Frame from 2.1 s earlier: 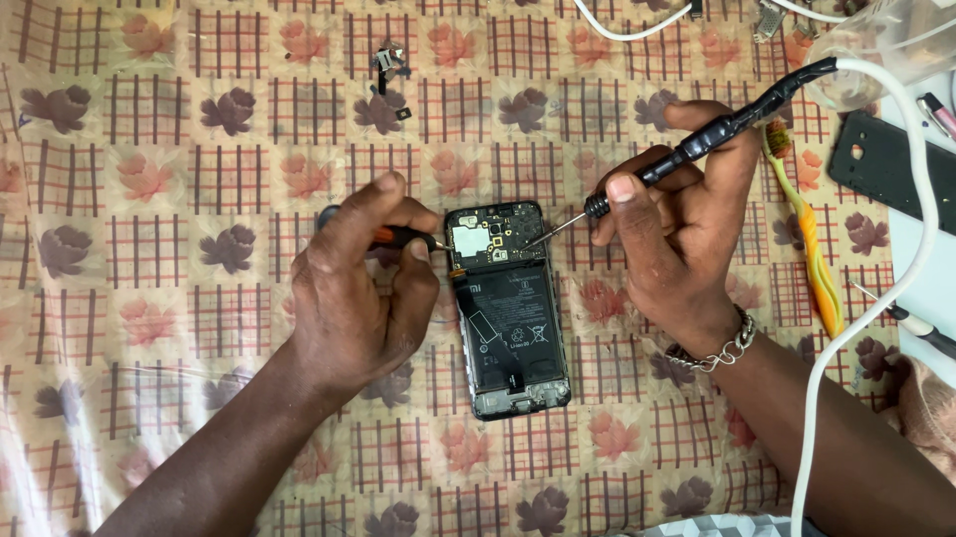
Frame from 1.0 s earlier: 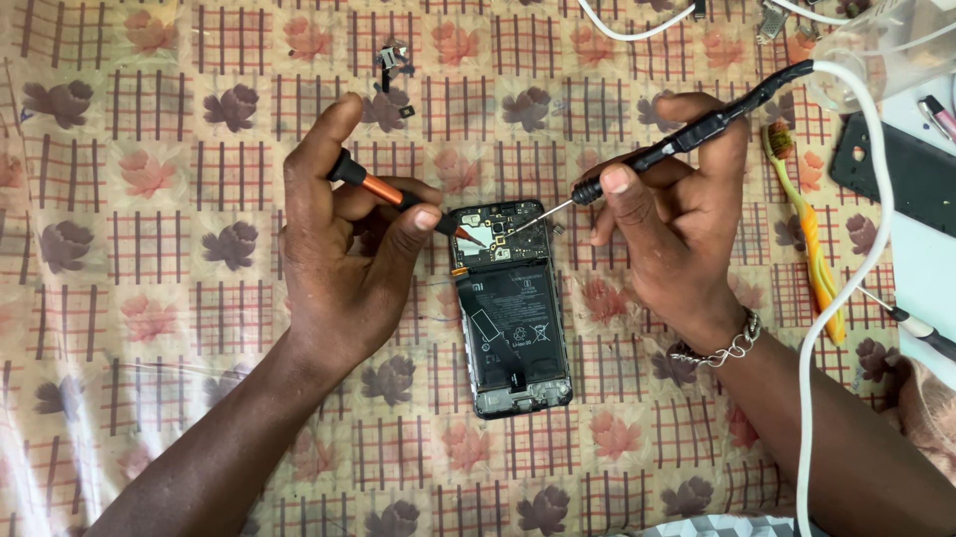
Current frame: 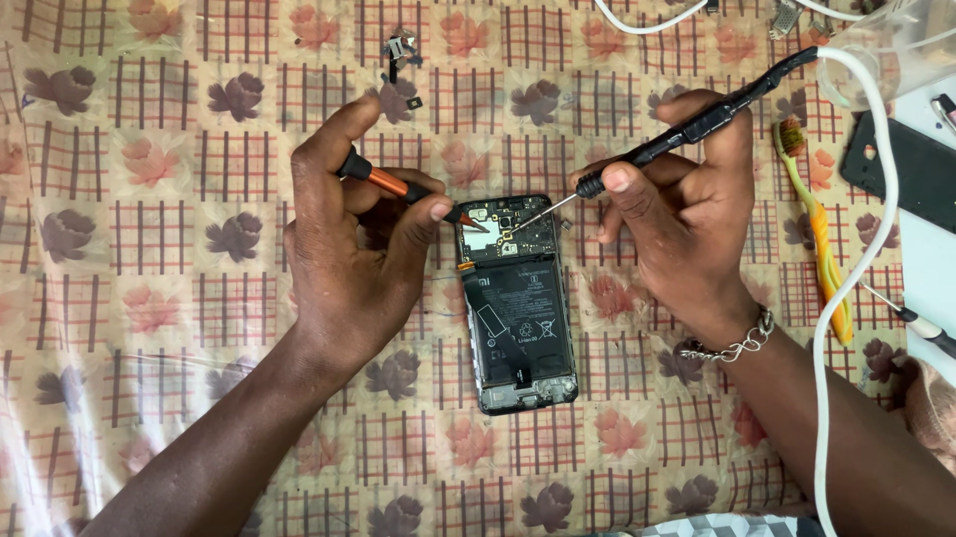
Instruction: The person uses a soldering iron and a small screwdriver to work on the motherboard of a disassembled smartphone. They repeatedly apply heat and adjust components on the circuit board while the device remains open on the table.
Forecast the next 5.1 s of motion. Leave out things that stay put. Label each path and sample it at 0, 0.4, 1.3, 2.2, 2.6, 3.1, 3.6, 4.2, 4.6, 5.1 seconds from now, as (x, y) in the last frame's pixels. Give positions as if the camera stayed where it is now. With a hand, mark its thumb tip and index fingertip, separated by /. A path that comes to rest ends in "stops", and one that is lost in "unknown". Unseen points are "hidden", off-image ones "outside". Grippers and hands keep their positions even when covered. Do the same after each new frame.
black soldering iron with white cord: (663, 145) (673, 156) (668, 159) (672, 163) (678, 161) (675, 161) (677, 161) stops
left hand: (444, 201)/(363, 118) (443, 201)/(363, 117) (443, 200)/(365, 119) (441, 202)/(368, 123) (440, 201)/(365, 121) (441, 199)/(367, 123) (440, 201)/(370, 124) (441, 201)/(376, 119) (447, 208)/(387, 125) (454, 214)/(395, 134)
right hand: (618, 171)/(667, 121) (627, 170)/(675, 142) (623, 174)/(673, 147) (625, 172)/(677, 150) (634, 169)/(685, 142) (627, 172)/(677, 148) (629, 167)/(680, 146) (634, 168)/(684, 150) stops

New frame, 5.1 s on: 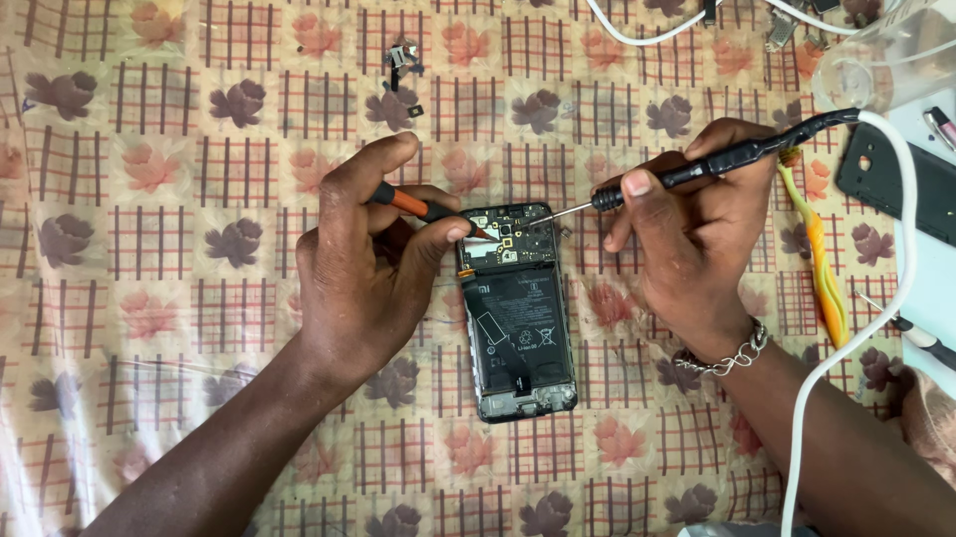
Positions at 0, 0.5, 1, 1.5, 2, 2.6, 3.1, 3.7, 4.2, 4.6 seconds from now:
black soldering iron with white cord: (689, 173) (695, 169) (706, 172) (694, 153) (687, 153) (689, 155) (687, 152) (692, 149) (741, 120) (735, 126)
orange and black screwdriver: (429, 210) (431, 212) (388, 186) (414, 199) (417, 202) (420, 203) (421, 203) (418, 201) (379, 184) (361, 177)
left hand: (458, 222)/(400, 142) (462, 222)/(404, 145) (405, 183)/(320, 108) (440, 204)/(368, 131) (444, 206)/(376, 135) (447, 209)/(380, 139) (448, 211)/(380, 138) (445, 205)/(373, 138) (398, 191)/(331, 122) (390, 180)/(267, 124)
right hand: (638, 180)/(688, 161) (643, 176)/(693, 161) (663, 175)/(703, 155) (651, 163)/(692, 136) (639, 165)/(682, 138) (632, 168)/(683, 146) (629, 166)/(678, 142) (647, 155)/(688, 133) (754, 107)/(744, 85) (716, 124)/(724, 106)

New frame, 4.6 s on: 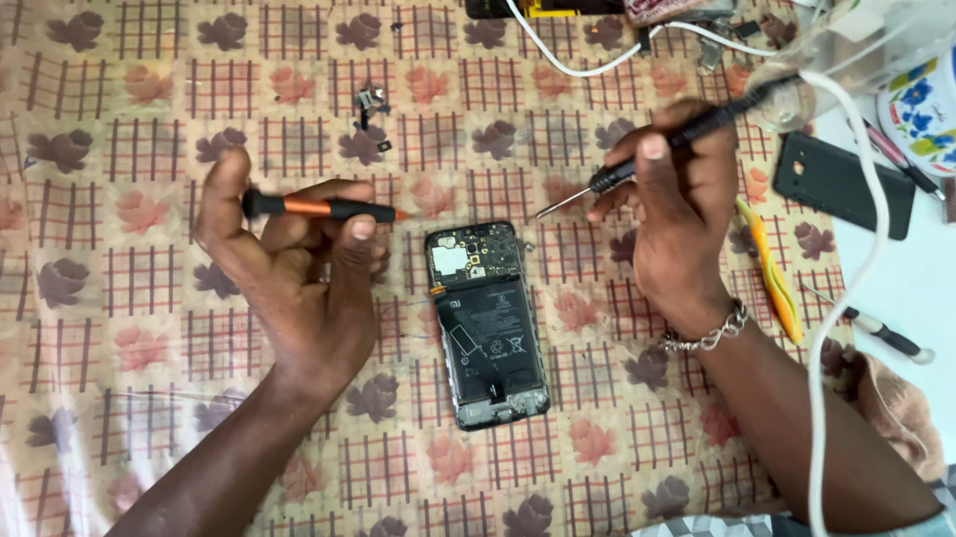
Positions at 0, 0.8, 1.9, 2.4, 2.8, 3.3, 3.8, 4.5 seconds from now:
black soldering iron with white cord: (672, 142) (640, 154) (631, 158) (635, 156) (642, 149) (643, 143) (641, 144) (656, 142)
orange and black screwdriver: (335, 209) (326, 198) (370, 210) (361, 211) (362, 200) (367, 199) (369, 201) (383, 207)
left hand: (363, 210)/(246, 167) (323, 208)/(219, 142) (381, 217)/(290, 138) (365, 208)/(286, 139) (366, 207)/(285, 141) (367, 213)/(290, 143) (368, 217)/(296, 144) (399, 232)/(310, 147)
right hand: (654, 141)/(661, 124) (655, 139)/(698, 68) (643, 136)/(678, 86) (655, 137)/(701, 82) (657, 143)/(711, 90) (650, 143)/(717, 90) (651, 141)/(728, 87) (655, 142)/(741, 87)

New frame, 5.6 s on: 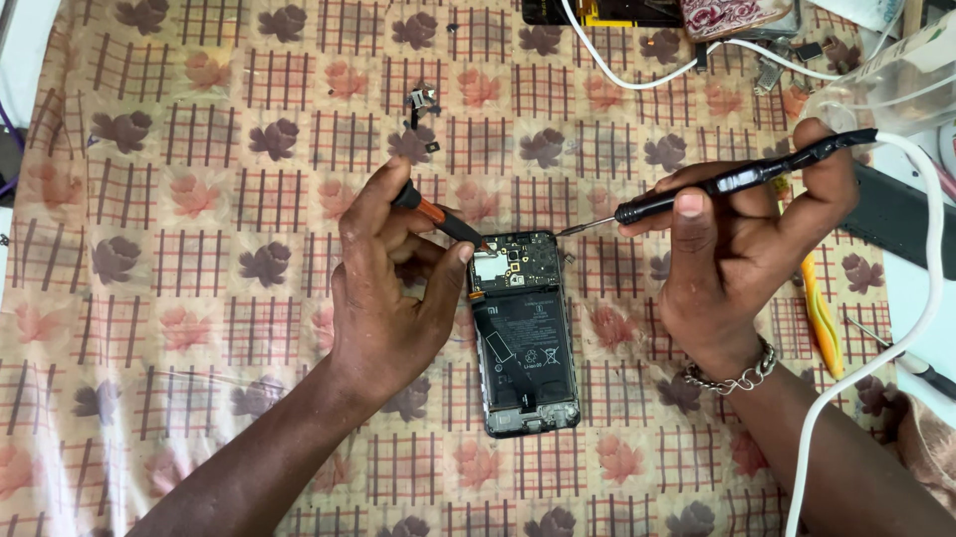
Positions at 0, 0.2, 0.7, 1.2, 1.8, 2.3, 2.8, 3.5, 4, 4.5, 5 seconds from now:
black soldering iron with white cord: (714, 185) (718, 185) (714, 183) (718, 183) (725, 181) (718, 183) (707, 179) (688, 160) (687, 163) (673, 166) (668, 165)
orange and black screwdriver: (444, 219) (443, 221) (449, 222) (441, 217) (434, 212) (450, 219) (456, 223) (462, 225) (464, 228) (470, 238) (470, 235)
left hand: (460, 245)/(393, 163) (460, 245)/(389, 163) (464, 250)/(400, 163) (459, 243)/(379, 151) (453, 235)/(359, 158) (465, 242)/(388, 159) (468, 249)/(403, 160) (475, 251)/(415, 161) (478, 252)/(418, 164) (478, 258)/(427, 177) (478, 259)/(427, 176)
right hand: (687, 192)/(790, 147) (691, 191)/(794, 147) (686, 193)/(787, 149) (695, 188)/(798, 150) (708, 188)/(806, 145) (698, 186)/(794, 143) (693, 184)/(782, 138) (693, 156)/(739, 122) (692, 161)/(741, 119) (676, 164)/(725, 120) (674, 161)/(715, 120)

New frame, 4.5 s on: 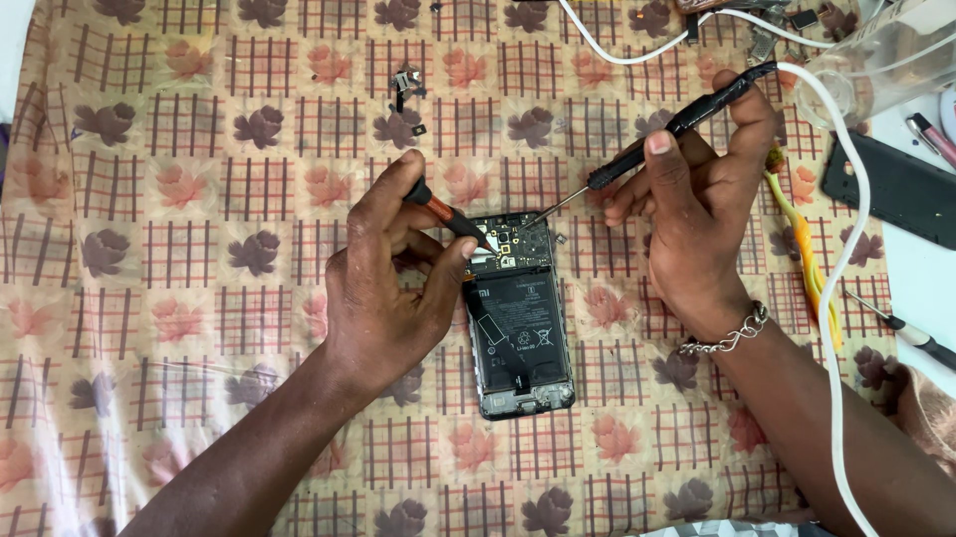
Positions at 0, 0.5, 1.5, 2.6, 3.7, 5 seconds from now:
right hand: (659, 138)/(708, 90) (658, 134)/(699, 92) (659, 134)/(687, 93) (660, 129)/(691, 114) (653, 130)/(675, 119) (680, 131)/(698, 112)

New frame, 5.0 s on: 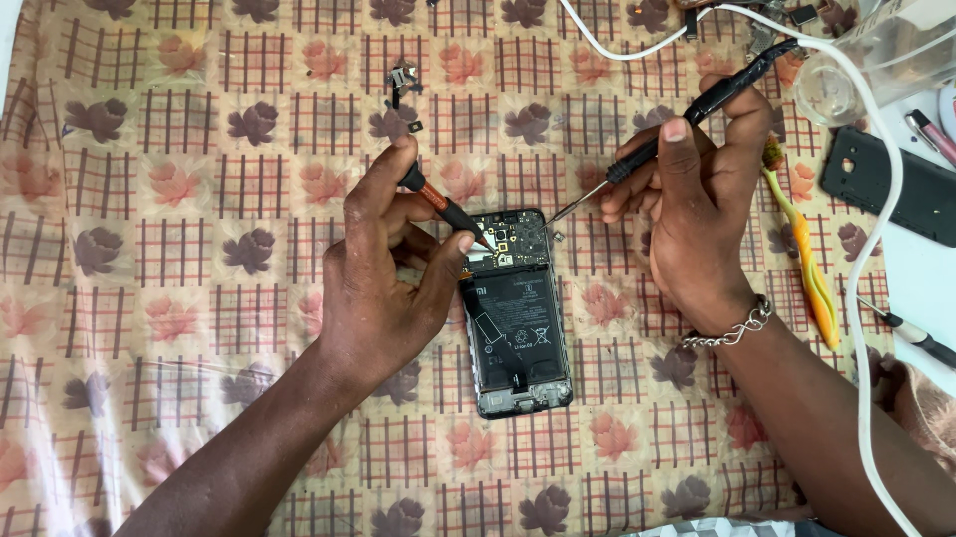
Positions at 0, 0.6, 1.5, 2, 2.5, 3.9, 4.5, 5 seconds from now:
right hand: (678, 125)/(697, 106) (651, 136)/(683, 114) (643, 138)/(674, 114) (649, 137)/(680, 114) (649, 142)/(683, 113) (645, 145)/(695, 105) (661, 139)/(702, 110) (657, 144)/(694, 115)

